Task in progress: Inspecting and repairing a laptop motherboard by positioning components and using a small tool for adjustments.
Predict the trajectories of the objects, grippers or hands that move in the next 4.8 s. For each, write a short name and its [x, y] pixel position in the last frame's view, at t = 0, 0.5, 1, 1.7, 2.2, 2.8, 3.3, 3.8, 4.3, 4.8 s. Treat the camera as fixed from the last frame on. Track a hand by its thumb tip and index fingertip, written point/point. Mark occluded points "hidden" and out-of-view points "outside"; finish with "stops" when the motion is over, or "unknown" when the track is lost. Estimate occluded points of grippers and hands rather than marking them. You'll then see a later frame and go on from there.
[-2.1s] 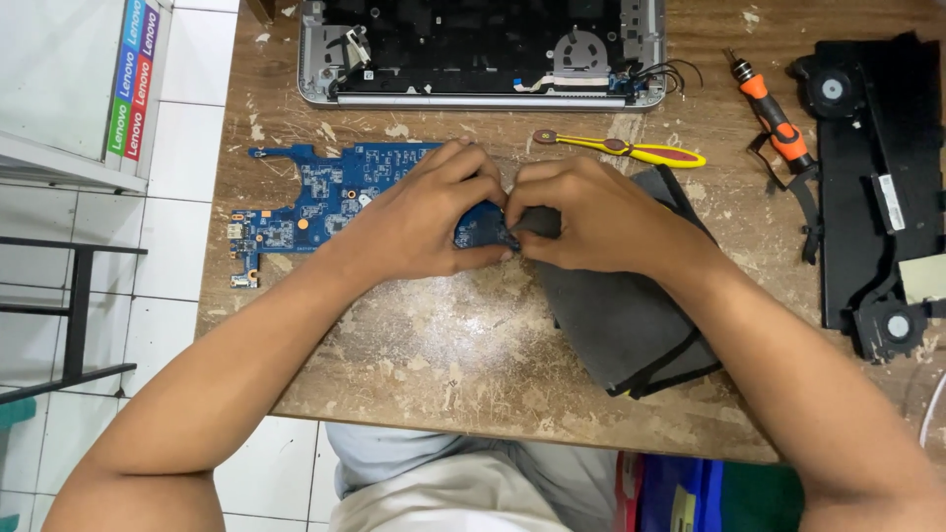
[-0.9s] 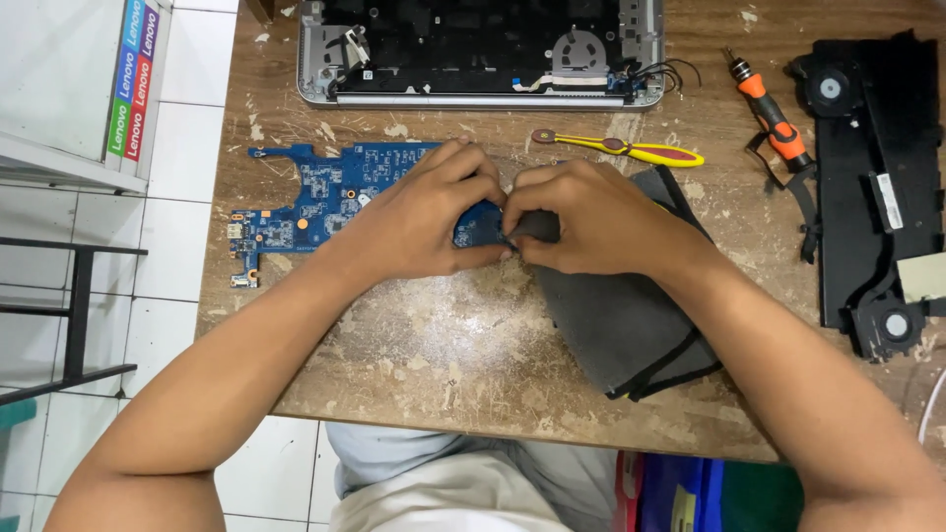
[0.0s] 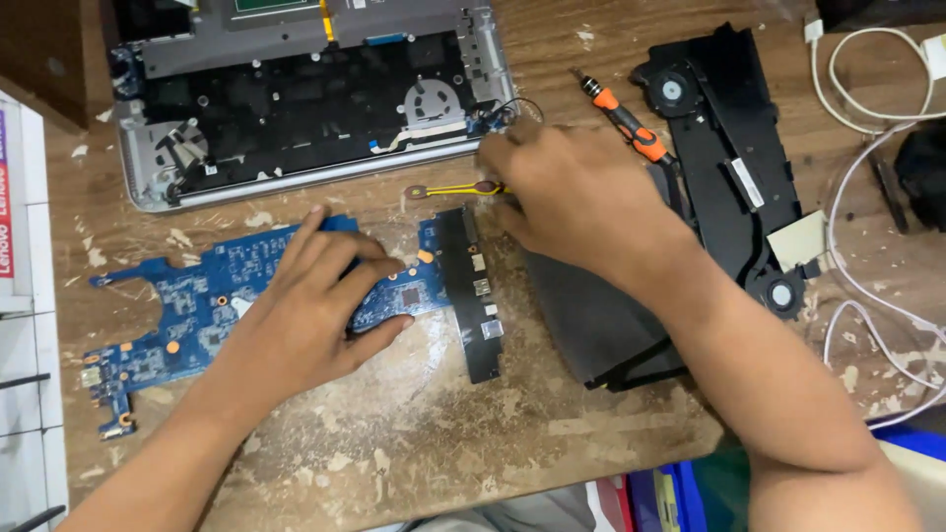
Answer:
yellow toothbrush: [491, 188] [443, 232] [473, 255] [467, 270] [453, 283] [459, 277] [474, 253] [463, 260] [478, 249] [479, 264]
left hand: [407, 322]/[401, 269] [404, 322]/[391, 269] [397, 323]/[383, 278] stops
right hand: [496, 212]/[509, 174] [454, 241]/[444, 235] [461, 256]/[483, 261] [451, 274]/[475, 277] [433, 291]/[444, 295] [440, 287]/[458, 287] [460, 261]/[486, 259] [437, 270]/[468, 264] [461, 258]/[480, 254] [461, 280]/[476, 277]

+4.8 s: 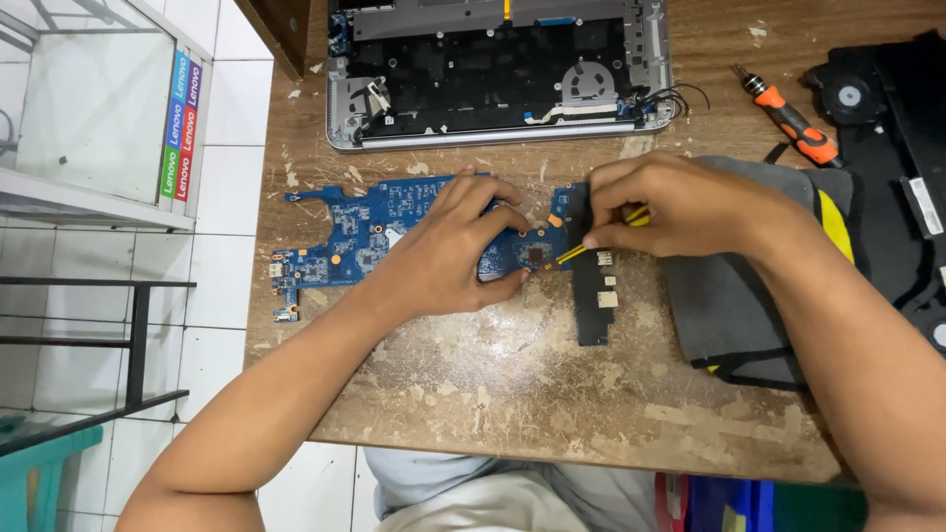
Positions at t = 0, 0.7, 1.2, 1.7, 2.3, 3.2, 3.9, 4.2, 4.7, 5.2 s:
yellow toothbrush: [612, 233] [614, 215] [612, 235] [590, 236] [592, 227] [615, 217] [609, 218] [614, 215] [600, 225] [614, 219]
right hand: [590, 246]/[604, 247] [594, 225]/[616, 228] [595, 241]/[600, 246] [562, 247]/[589, 248] [564, 241]/[592, 242] [596, 226]/[618, 227] [587, 227]/[609, 228] [591, 222]/[622, 225] [574, 234]/[585, 238] [590, 231]/[612, 238]

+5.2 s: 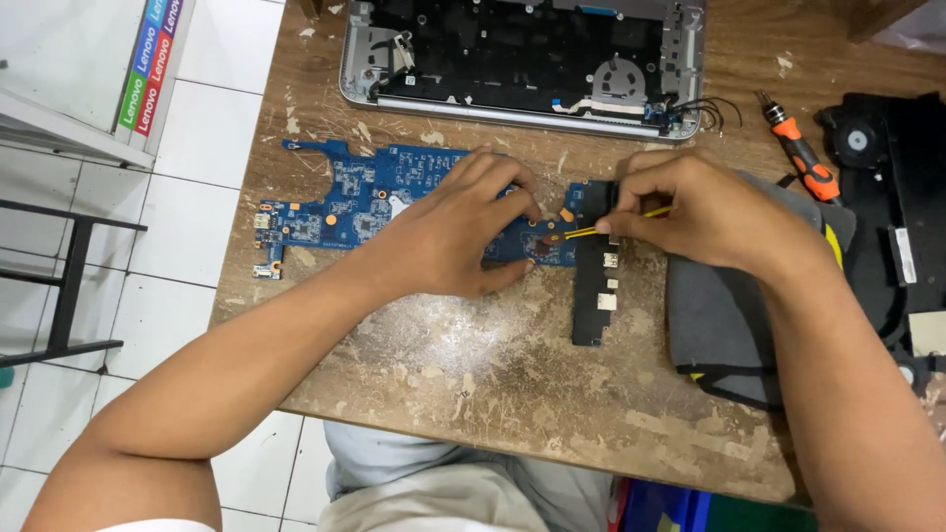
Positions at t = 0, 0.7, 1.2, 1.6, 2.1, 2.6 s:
right hand: [602, 230]/[623, 240] [595, 239]/[627, 243] [599, 232]/[621, 231] [599, 236]/[626, 238] [582, 233]/[602, 235] [593, 233]/[618, 233]

